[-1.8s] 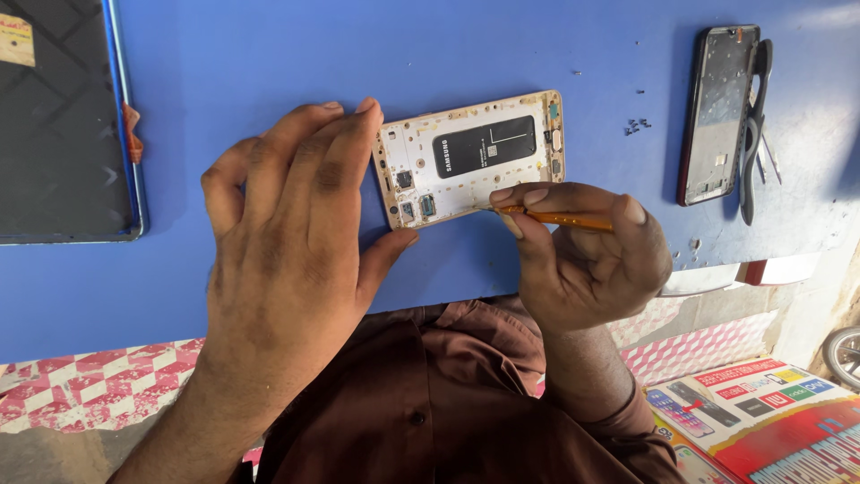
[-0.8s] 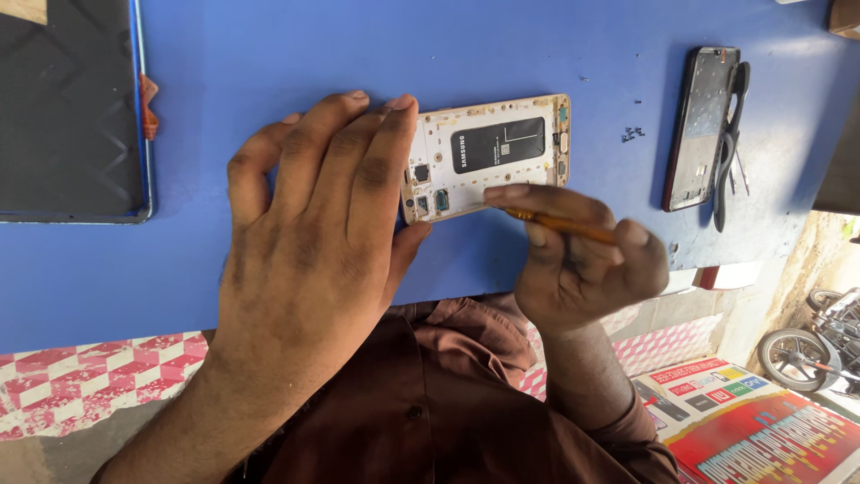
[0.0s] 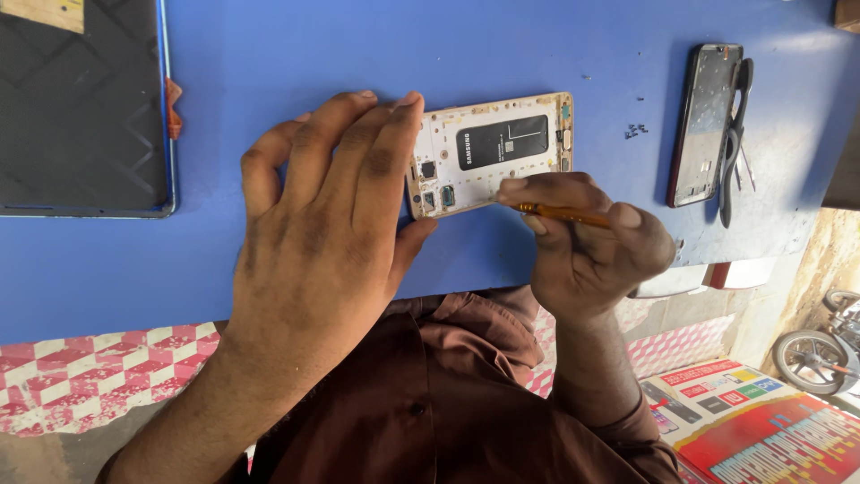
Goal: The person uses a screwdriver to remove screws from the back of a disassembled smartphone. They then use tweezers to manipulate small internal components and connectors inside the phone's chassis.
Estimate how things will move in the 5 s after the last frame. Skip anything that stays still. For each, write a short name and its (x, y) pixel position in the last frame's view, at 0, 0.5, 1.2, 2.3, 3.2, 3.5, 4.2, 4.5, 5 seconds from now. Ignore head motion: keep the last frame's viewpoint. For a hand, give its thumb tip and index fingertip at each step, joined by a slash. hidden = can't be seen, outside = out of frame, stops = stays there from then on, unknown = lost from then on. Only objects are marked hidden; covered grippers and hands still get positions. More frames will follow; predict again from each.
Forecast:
rose-gold Samsung phone chassis: (488, 155) (496, 157) (512, 154) (508, 150) (507, 152) (511, 151) (521, 155) stops
orange precision screwdriver: (558, 214) (572, 208) (735, 182) (675, 145) (661, 154) (674, 144) (680, 133) (661, 135) (663, 136)
left hand: (432, 221)/(408, 107) (436, 226)/(416, 108) (440, 211)/(445, 94) (441, 206)/(441, 93) (442, 207)/(438, 91) (443, 211)/(441, 93) (447, 212)/(454, 96) stops
right hand: (539, 210)/(623, 197) (524, 223)/(638, 196) (700, 171)/(837, 181) (625, 139)/(761, 125) (614, 160)/(729, 131) (633, 146)/(753, 120) (635, 133)/(719, 96) (613, 146)/(704, 99) (609, 157)/(727, 94)

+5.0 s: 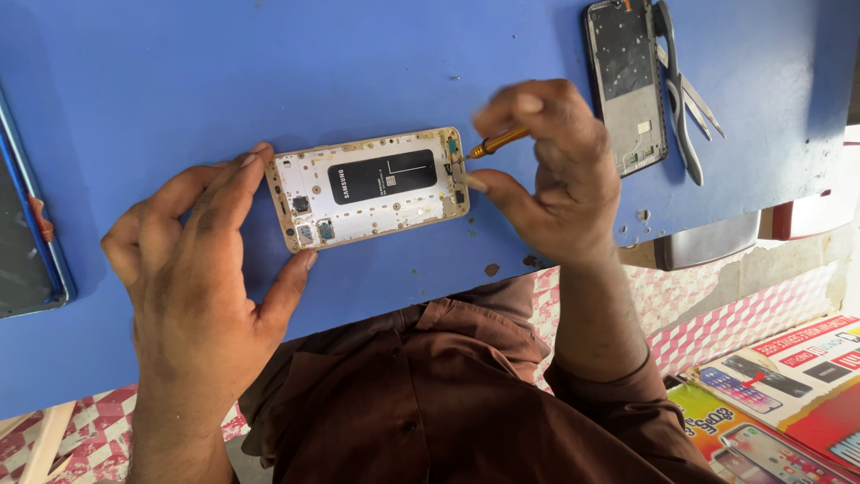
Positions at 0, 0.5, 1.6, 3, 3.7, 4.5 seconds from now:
orange precision screwdriver: (501, 140) (494, 157) (514, 138) (517, 161) (525, 142) (534, 123)
right hand: (473, 167)/(528, 90) (477, 177)/(499, 134) (484, 182)/(535, 89) (481, 169)/(549, 124) (492, 133)/(567, 89) (505, 120)/(594, 71)

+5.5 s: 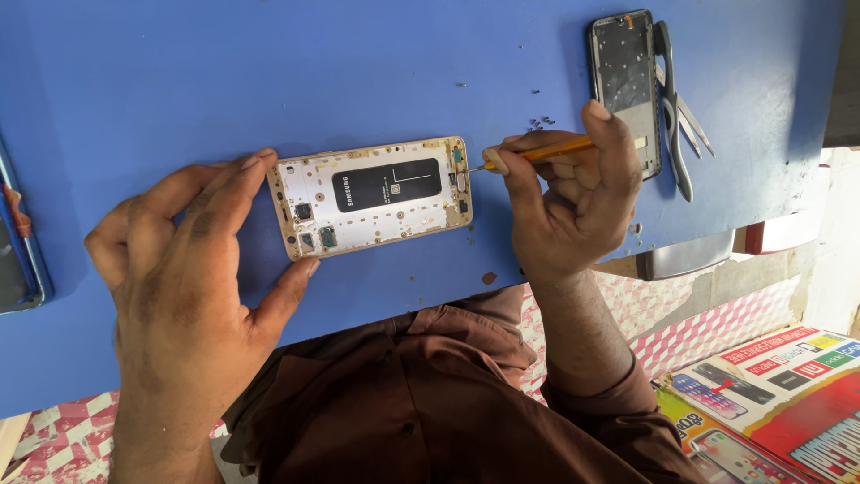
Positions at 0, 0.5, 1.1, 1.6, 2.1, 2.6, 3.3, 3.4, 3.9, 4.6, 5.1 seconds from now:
rose-gold Samsung phone chassis: (371, 198) (369, 200) (377, 218) (378, 221) (349, 210) (388, 191) (386, 197) (382, 203) (365, 200) (367, 190) (368, 190)
orange precision screwdriver: (542, 152) (505, 186) (495, 242) (501, 246) (572, 196) (585, 207) (628, 175) (611, 161) (548, 159) (543, 143) (577, 162)
left hand: (321, 264)/(258, 166) (323, 266)/(254, 168) (332, 290)/(266, 191) (340, 292)/(267, 195) (320, 294)/(276, 209) (351, 258)/(334, 204) (327, 216)/(335, 236) (342, 221)/(337, 246) (341, 224)/(332, 248) (349, 217)/(344, 243) (356, 223)/(344, 245)
right hand: (516, 145)/(598, 108) (487, 188)/(533, 168) (492, 242)/(500, 257) (504, 259)/(507, 262) (586, 195)/(638, 171) (602, 201)/(641, 165) (638, 168)/(712, 151) (622, 152)/(693, 134) (550, 144)/(614, 114) (589, 144)/(678, 98) (580, 153)/(671, 117)

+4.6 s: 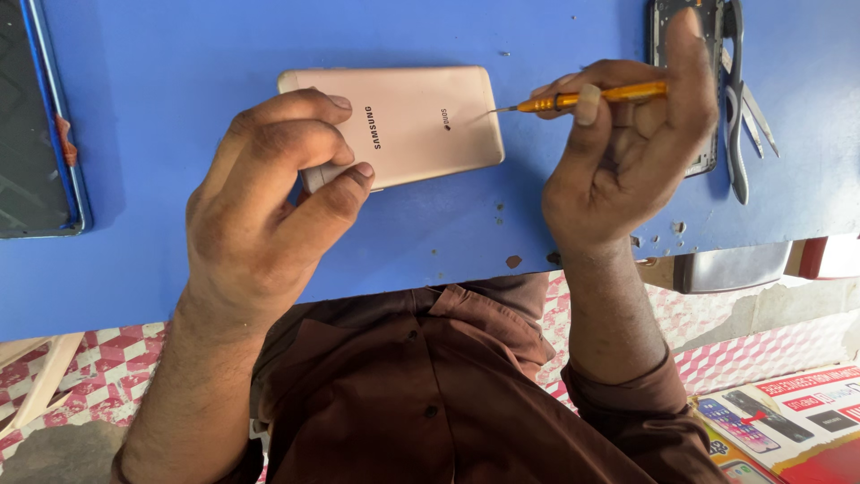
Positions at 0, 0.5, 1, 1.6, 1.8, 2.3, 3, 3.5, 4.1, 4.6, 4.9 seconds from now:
rose-gold Samsung phone chassis: (392, 128) (394, 129) (399, 129) (398, 129) (396, 136) (402, 147) (407, 141) (395, 161) (374, 155) (357, 159) (357, 161)
orange precision screwdriver: (585, 98) (615, 116) (581, 104) (622, 110) (657, 122) (625, 172) (594, 140) (629, 150) (632, 159) (727, 165) (604, 173)
left hand: (372, 157)/(364, 180) (379, 163)/(364, 183) (381, 161)/(370, 181) (378, 160)/(367, 172) (351, 147)/(345, 158) (345, 171)/(315, 140) (393, 188)/(349, 125) (374, 241)/(325, 117) (344, 235)/(270, 103) (336, 236)/(253, 98) (334, 245)/(260, 109)
right hand: (636, 100)/(745, 49) (625, 107)/(735, 61) (621, 99)/(710, 56) (632, 94)/(735, 48) (706, 111)/(814, 89) (667, 164)/(730, 137) (621, 130)/(669, 103) (660, 144)/(715, 112) (606, 152)/(724, 118) (738, 152)/(811, 130) (603, 163)/(674, 105)

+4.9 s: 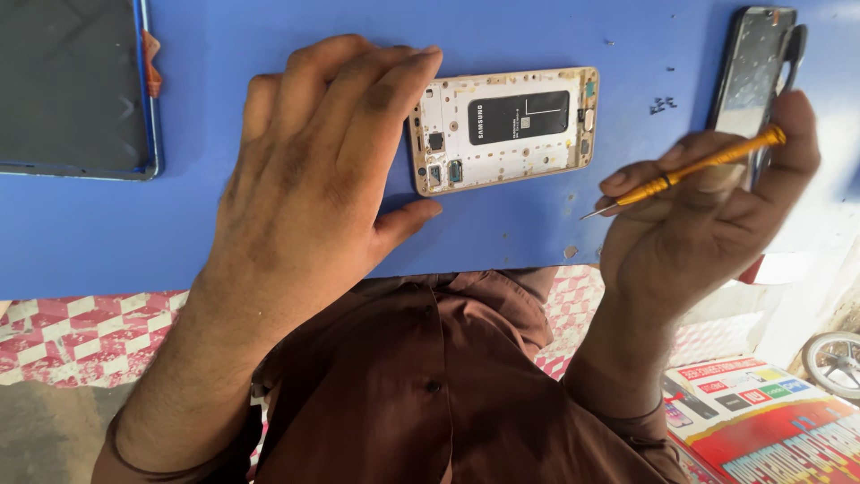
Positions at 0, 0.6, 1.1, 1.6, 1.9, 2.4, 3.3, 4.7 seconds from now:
rose-gold Samsung phone chassis: (500, 132) (513, 115) (520, 117) (528, 131) (537, 133) (531, 130) (513, 124) (516, 116)
orange precision screwdriver: (685, 173) (710, 147) (699, 152) (702, 131) (697, 151) stops
dark gray toothbrush: (785, 81) (785, 81) (785, 81) (785, 81) (785, 81) (801, 152) (638, 158) (590, 192)
left hand: (433, 217)/(428, 60) (453, 213)/(436, 65) (452, 195)/(434, 72) (454, 205)/(445, 110) (461, 200)/(463, 107) (451, 214)/(465, 89) (468, 208)/(457, 126) (478, 200)/(464, 119)
right hand: (725, 165)/(786, 118) (680, 165)/(767, 116) (684, 156)/(732, 120) (711, 154)/(746, 129) (842, 165)/outside (796, 173)/(815, 149) (648, 216)/(650, 171) (616, 247)/(604, 198)

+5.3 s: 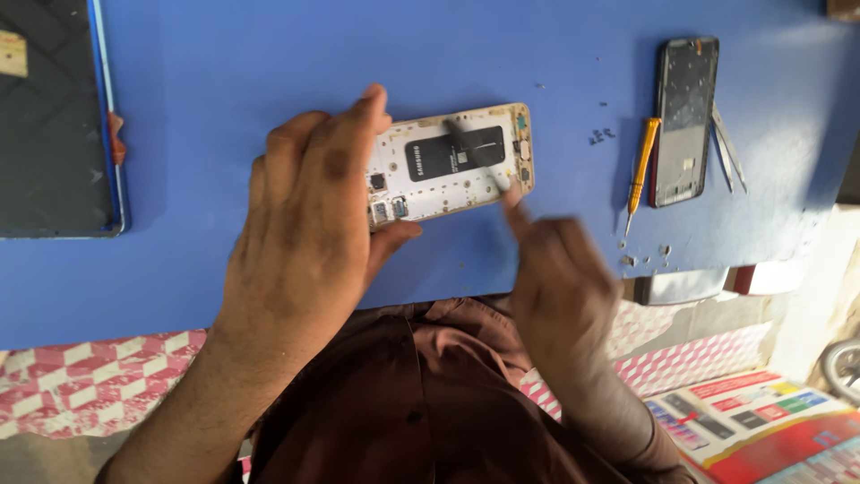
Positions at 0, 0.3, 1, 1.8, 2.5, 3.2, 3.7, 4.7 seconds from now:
rose-gold Samsung phone chassis: (443, 164) (441, 162) (436, 148) (442, 154) (446, 159) (430, 172) (437, 179) (447, 176)
dark gray toothbrush: (501, 188) (496, 196) (461, 217) (545, 187) (498, 187) (473, 218) (440, 205) (433, 215)
left hand: (423, 232)/(370, 92) (416, 232)/(377, 107) (411, 225)/(372, 93) (416, 228)/(380, 94) (411, 230)/(387, 105) (403, 234)/(301, 70) (404, 234)/(301, 66) (405, 239)/(365, 97)
right hand: (526, 243)/(500, 204) (523, 239)/(502, 207) (497, 241)/(485, 213) (547, 226)/(545, 204) (514, 224)/(506, 211) (488, 240)/(480, 221) (468, 233)/(455, 213) (471, 255)/(451, 226)

